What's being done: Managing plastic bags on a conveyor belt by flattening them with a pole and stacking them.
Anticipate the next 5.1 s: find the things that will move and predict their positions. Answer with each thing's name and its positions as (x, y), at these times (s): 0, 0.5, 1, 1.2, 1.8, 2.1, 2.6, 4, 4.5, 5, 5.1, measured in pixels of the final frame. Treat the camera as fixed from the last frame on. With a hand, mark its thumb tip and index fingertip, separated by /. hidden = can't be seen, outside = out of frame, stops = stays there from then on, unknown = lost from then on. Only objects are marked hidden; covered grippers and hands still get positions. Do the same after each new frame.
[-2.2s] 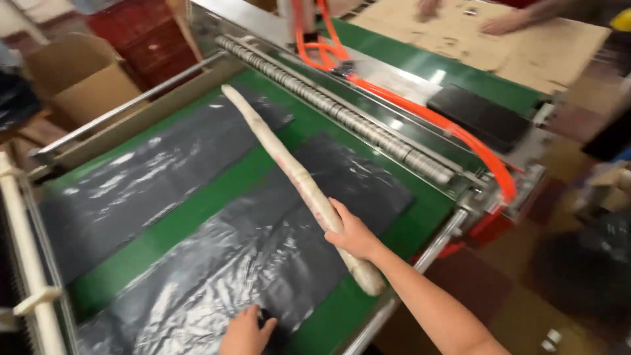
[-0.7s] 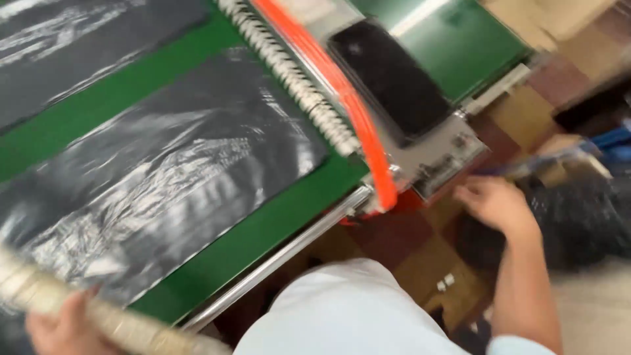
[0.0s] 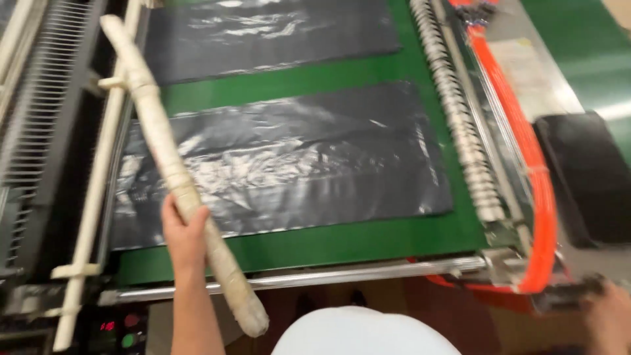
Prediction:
long white wrapped pole: (177, 177) (201, 112) (383, 106) (374, 100) (143, 152) (88, 168) (132, 139) (266, 160) (264, 165) (187, 163) (192, 162)
left hand: (204, 208)/(177, 192) (231, 154)/(205, 130) (393, 133)/(375, 108) (383, 128)/(365, 104) (173, 183)/(130, 154) (129, 203)/(78, 181) (164, 172)/(124, 149) (257, 244)/(257, 235) (213, 279)/(222, 293) (155, 206)/(153, 205) (174, 189)/(168, 187)

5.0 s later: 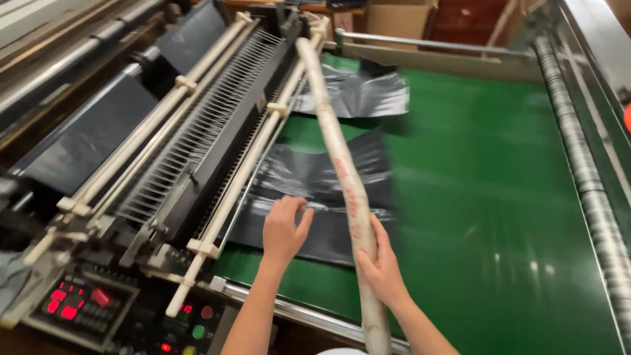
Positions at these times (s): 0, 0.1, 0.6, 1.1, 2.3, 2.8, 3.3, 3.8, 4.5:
long white wrapped pole: (350, 185) (350, 186) (489, 191) (568, 198) (332, 164) (496, 204) (414, 172) (288, 179) (510, 208)
left hand: (310, 211)/(307, 210) (321, 202)/(316, 198) (373, 260)/(378, 234) (428, 274)/(434, 248) (312, 192)/(310, 185) (385, 236)/(379, 214) (348, 210)/(337, 185) (284, 208)/(278, 188) (373, 237)/(368, 216)
right hand: (363, 253)/(374, 217) (356, 241)/(370, 208) (486, 240)/(498, 209) (540, 272)/(579, 236) (351, 238)/(356, 204) (483, 249)/(499, 225) (412, 236)/(424, 205) (313, 244)/(312, 209) (497, 248)/(510, 223)

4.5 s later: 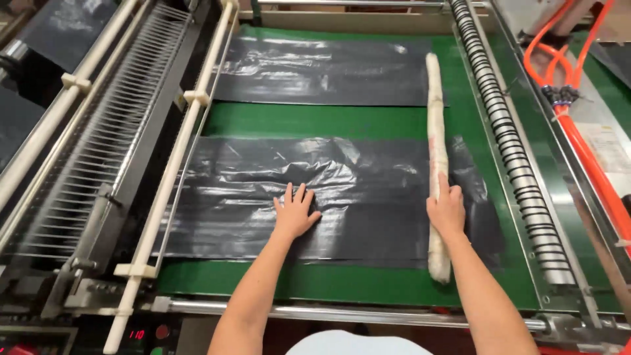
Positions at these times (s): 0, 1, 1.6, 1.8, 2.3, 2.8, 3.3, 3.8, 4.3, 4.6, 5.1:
long white wrapped pole: (438, 160) (220, 164) (435, 157) (436, 161) (304, 144) (258, 173) (430, 165) (390, 150) (233, 171) (320, 159) (423, 162)
left hand: (319, 213)/(311, 193) (223, 205)/(214, 176) (335, 223)/(329, 198) (341, 230)/(334, 202) (246, 206)/(231, 177) (244, 208)/(235, 177) (325, 216)/(311, 193) (305, 195)/(289, 174) (239, 203)/(223, 177) (280, 194)/(273, 176) (330, 218)/(320, 196)
right hand: (432, 199)/(439, 174) (263, 235)/(256, 201) (435, 202)/(438, 175) (435, 203)/(440, 178) (325, 213)/(325, 177) (291, 236)/(283, 204) (427, 208)/(434, 184) (390, 205)/(399, 171) (279, 240)/(270, 205) (338, 213)/(338, 186) (432, 209)/(440, 184)

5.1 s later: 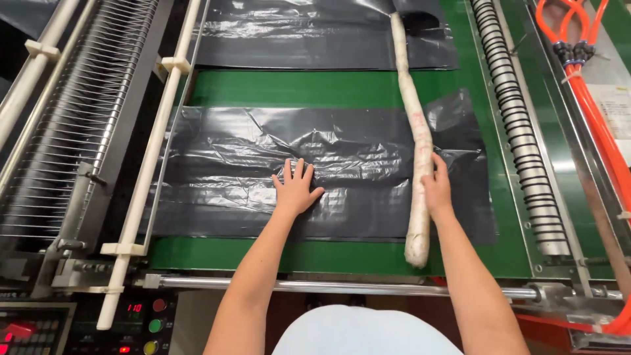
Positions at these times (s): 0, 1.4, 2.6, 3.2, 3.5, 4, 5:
long white wrapped pole: (419, 128) (415, 144) (421, 118) (413, 135) (431, 134) (329, 128) (439, 129)
left hand: (322, 189)/(311, 167) (317, 191)/(308, 170) (237, 209)/(238, 191) (324, 210)/(319, 189) (322, 227)/(317, 213) (287, 201)/(284, 183) (391, 209)/(386, 180)
right hand: (427, 177)/(436, 151) (409, 177)/(416, 147) (415, 183)/(433, 143) (408, 180)/(415, 151) (425, 176)/(434, 150) (345, 195)/(343, 157) (438, 189)/(443, 155)

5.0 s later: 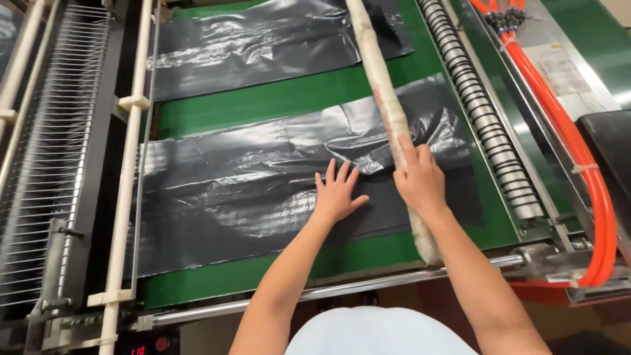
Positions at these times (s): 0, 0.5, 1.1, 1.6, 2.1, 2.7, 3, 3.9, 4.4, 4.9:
long white wrapped pole: (391, 113) (349, 110) (225, 156) (395, 109) (384, 87) (200, 159) (269, 143) (318, 100) (318, 116) (208, 149)
left hand: (365, 199)/(356, 172) (315, 190)/(299, 164) (211, 189)/(197, 174) (319, 212)/(309, 193) (291, 210)/(288, 194) (187, 197)/(189, 186) (235, 182)/(230, 172) (231, 179)/(224, 203) (217, 183)/(212, 207) (186, 191)/(197, 198)
right hand: (403, 171)/(401, 137) (361, 173)/(360, 141) (279, 214)/(272, 187) (398, 162)/(399, 133) (388, 138)/(389, 96) (254, 220)/(238, 184) (301, 199)/(294, 165) (346, 178)/(348, 144) (346, 180)/(344, 148) (248, 209)/(237, 170)

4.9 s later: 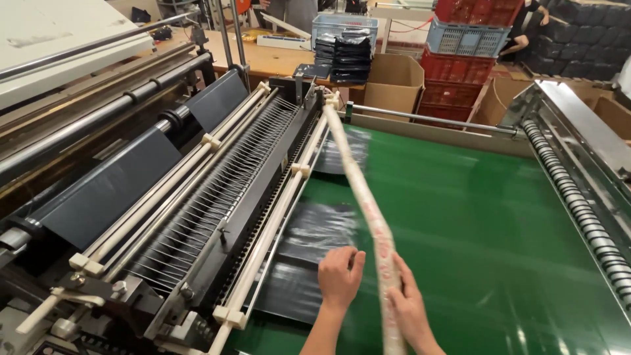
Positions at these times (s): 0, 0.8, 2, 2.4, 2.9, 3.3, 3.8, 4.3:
long white wrapped pole: (378, 227) (536, 284) (410, 233) (378, 236) (534, 270) (545, 274) (494, 255) (447, 262)
left hand: (361, 252)/(356, 262) (412, 331)/(406, 309) (379, 260)/(370, 244) (382, 256)/(364, 244) (440, 301)/(426, 275) (445, 302)/(427, 276) (356, 268)/(346, 247) (396, 277)/(383, 261)
right hand: (391, 294)/(394, 255) (520, 310)/(532, 291) (412, 288)/(420, 254) (389, 295)/(391, 263) (534, 313)/(538, 287) (555, 303)/(554, 288) (501, 312)/(507, 278) (458, 310)/(466, 297)

